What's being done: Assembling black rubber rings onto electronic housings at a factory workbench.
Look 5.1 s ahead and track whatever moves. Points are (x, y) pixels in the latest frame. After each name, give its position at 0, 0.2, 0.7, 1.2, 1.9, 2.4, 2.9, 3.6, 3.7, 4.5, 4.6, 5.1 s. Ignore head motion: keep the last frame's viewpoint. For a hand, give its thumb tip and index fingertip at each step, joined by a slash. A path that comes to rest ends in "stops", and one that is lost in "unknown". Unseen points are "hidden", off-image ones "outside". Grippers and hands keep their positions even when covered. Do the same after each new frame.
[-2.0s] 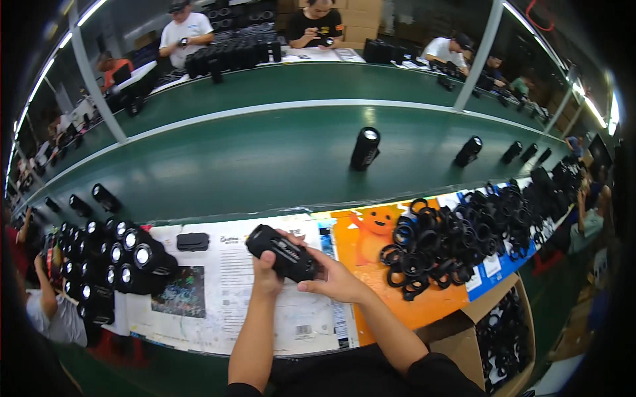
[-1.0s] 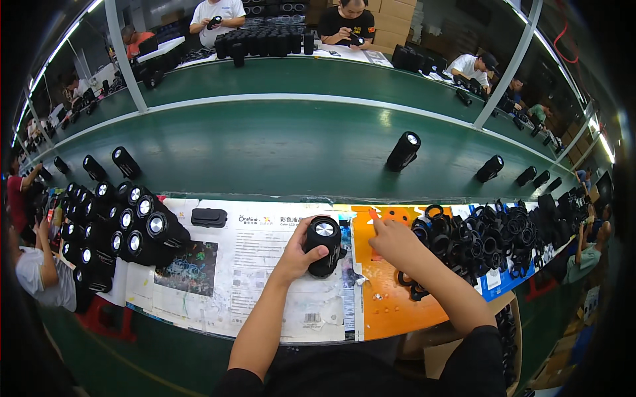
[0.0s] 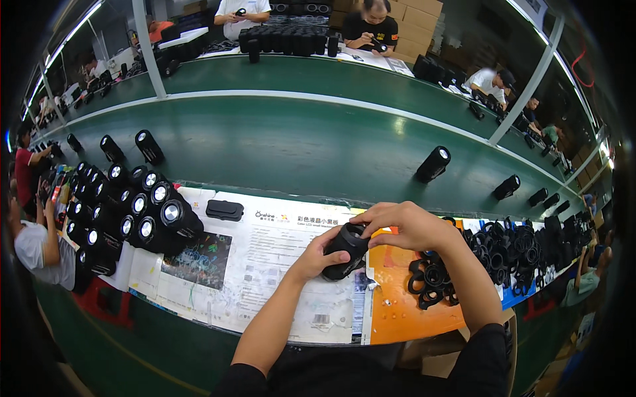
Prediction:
black cylindrical speaker housing: (345, 252) (334, 255) (331, 255) (338, 258) (325, 247) (333, 200) (370, 159) (422, 180) stops
black cylindrical speaker housing: (149, 147) (149, 147) (149, 147) (149, 147) (149, 147) (149, 147) (149, 147) (301, 255) (307, 257) (317, 244) (319, 247) (330, 247)
black rubber ring: (356, 234) (352, 237) (352, 238) (345, 246) (308, 218) hidden hidden hidden hidden hidden hidden hidden
left hand: (348, 256)/(354, 229) (345, 253)/(353, 229) (346, 250)/(355, 226) (345, 249)/(351, 236) (281, 213)/(321, 209) (310, 219)/(303, 198) (172, 150)/(180, 132) (309, 255)/(306, 203) (321, 256)/(314, 208) (314, 250)/(318, 225) (316, 249)/(319, 226) (311, 246)/(315, 226)
right hand: (373, 245)/(367, 237) (364, 254)/(359, 241) (369, 249)/(345, 242) (316, 210)/(320, 215) (353, 250)/(341, 245) (363, 185)/(365, 175) (367, 161)/(373, 136) (315, 269)/(321, 229) (320, 271)/(324, 237) (320, 281)/(320, 257) (320, 280)/(320, 258) (325, 274)/(326, 254)

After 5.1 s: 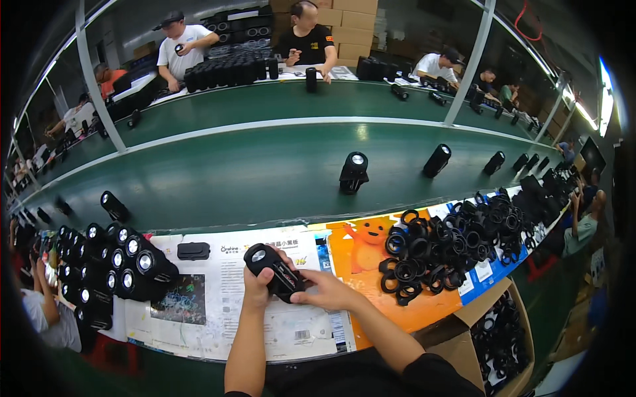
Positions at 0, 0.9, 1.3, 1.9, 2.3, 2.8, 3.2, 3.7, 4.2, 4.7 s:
black cylindrical speaker housing: (274, 272) (275, 284) (271, 277) (274, 278) (278, 282) (276, 285) (278, 285) (280, 284) (280, 288) (272, 285)
black rubber ring: hidden (365, 250) (323, 257) (329, 245) (291, 255) (290, 261) (289, 266) (289, 269) (289, 274) (277, 264)
left hand: (269, 271)/(273, 251) (305, 274)/(298, 241) (266, 270)/(283, 243) (272, 268)/(292, 249) (281, 271)/(295, 250) (286, 271)/(297, 249) (300, 278)/(295, 248) (309, 282)/(299, 250) (312, 287)/(305, 259) (281, 271)/(284, 250)
right hand: (294, 294)/(293, 274) (365, 248)/(359, 242) (325, 251)/(322, 242) (338, 256)/(334, 249) (308, 256)/(301, 252) (315, 264)/(283, 266) (320, 262)/(280, 273) (316, 270)/(282, 276) (261, 249)/(262, 248) (280, 225)/(274, 226)

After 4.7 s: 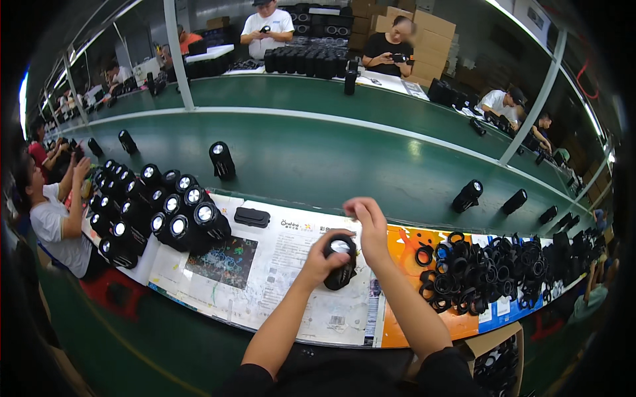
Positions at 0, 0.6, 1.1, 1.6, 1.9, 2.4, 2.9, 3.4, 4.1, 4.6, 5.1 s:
black cylindrical speaker housing: (339, 261) (339, 240) (340, 220) (374, 170) (426, 179) stops
black cylindrical speaker housing: (222, 161) (222, 161) (222, 161) (244, 163) (323, 204) (345, 232) (351, 235) (355, 237) (367, 242) (367, 251) (357, 256)
black rubber ring: (340, 246) (308, 244) hidden hidden hidden hidden hidden hidden hidden hidden hidden
black rubber ring: (424, 255) (424, 255) (424, 255) (424, 255) (424, 255) (424, 255) (424, 255) (424, 255) (415, 245) (403, 255) (368, 246)
left hand: (344, 252)/(348, 235) (322, 241)/(323, 228) (326, 231)/(320, 219) (246, 171)/(252, 156) (319, 223)/(318, 196) (334, 241)/(327, 219) (336, 244)/(337, 229) (330, 243)/(332, 229) (344, 246)/(350, 231) (360, 266)/(358, 240) (370, 271)/(368, 244)
right hand: (354, 211)/(347, 211) (359, 250)/(350, 250) (368, 221)/(366, 220) (371, 174)/(375, 153) (337, 246)/(349, 202) (332, 274)/(350, 239) (331, 279)/(341, 258) (329, 278)/(341, 250) (414, 251)/(421, 246) (405, 261)/(406, 258) (377, 259)/(377, 253)

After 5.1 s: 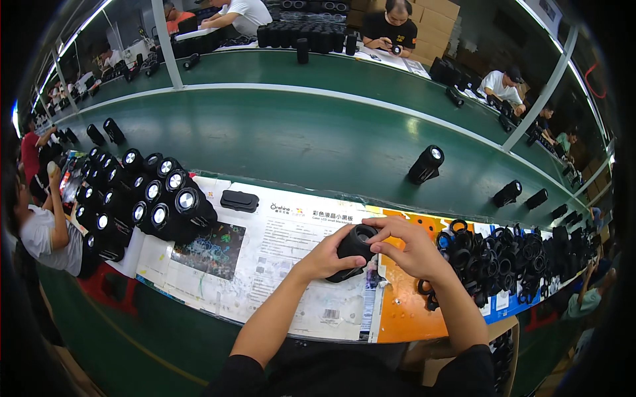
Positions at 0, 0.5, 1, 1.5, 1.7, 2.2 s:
black cylindrical speaker housing: (350, 254) (348, 253) (350, 255) (344, 257) (350, 261) (332, 247)
black rubber ring: (364, 237) (360, 238) (361, 241) (353, 245) (353, 251) (326, 224)
left hand: (366, 262)/(364, 230) (365, 261)/(363, 232) (365, 266)/(366, 232) (364, 261)/(364, 232) (366, 266)/(367, 242) (318, 219)/(340, 214)
right hand: (374, 250)/(374, 243) (372, 254)/(369, 244) (372, 260)/(366, 246) (373, 247)/(357, 232) (342, 212)/(340, 213) (366, 212)/(353, 211)

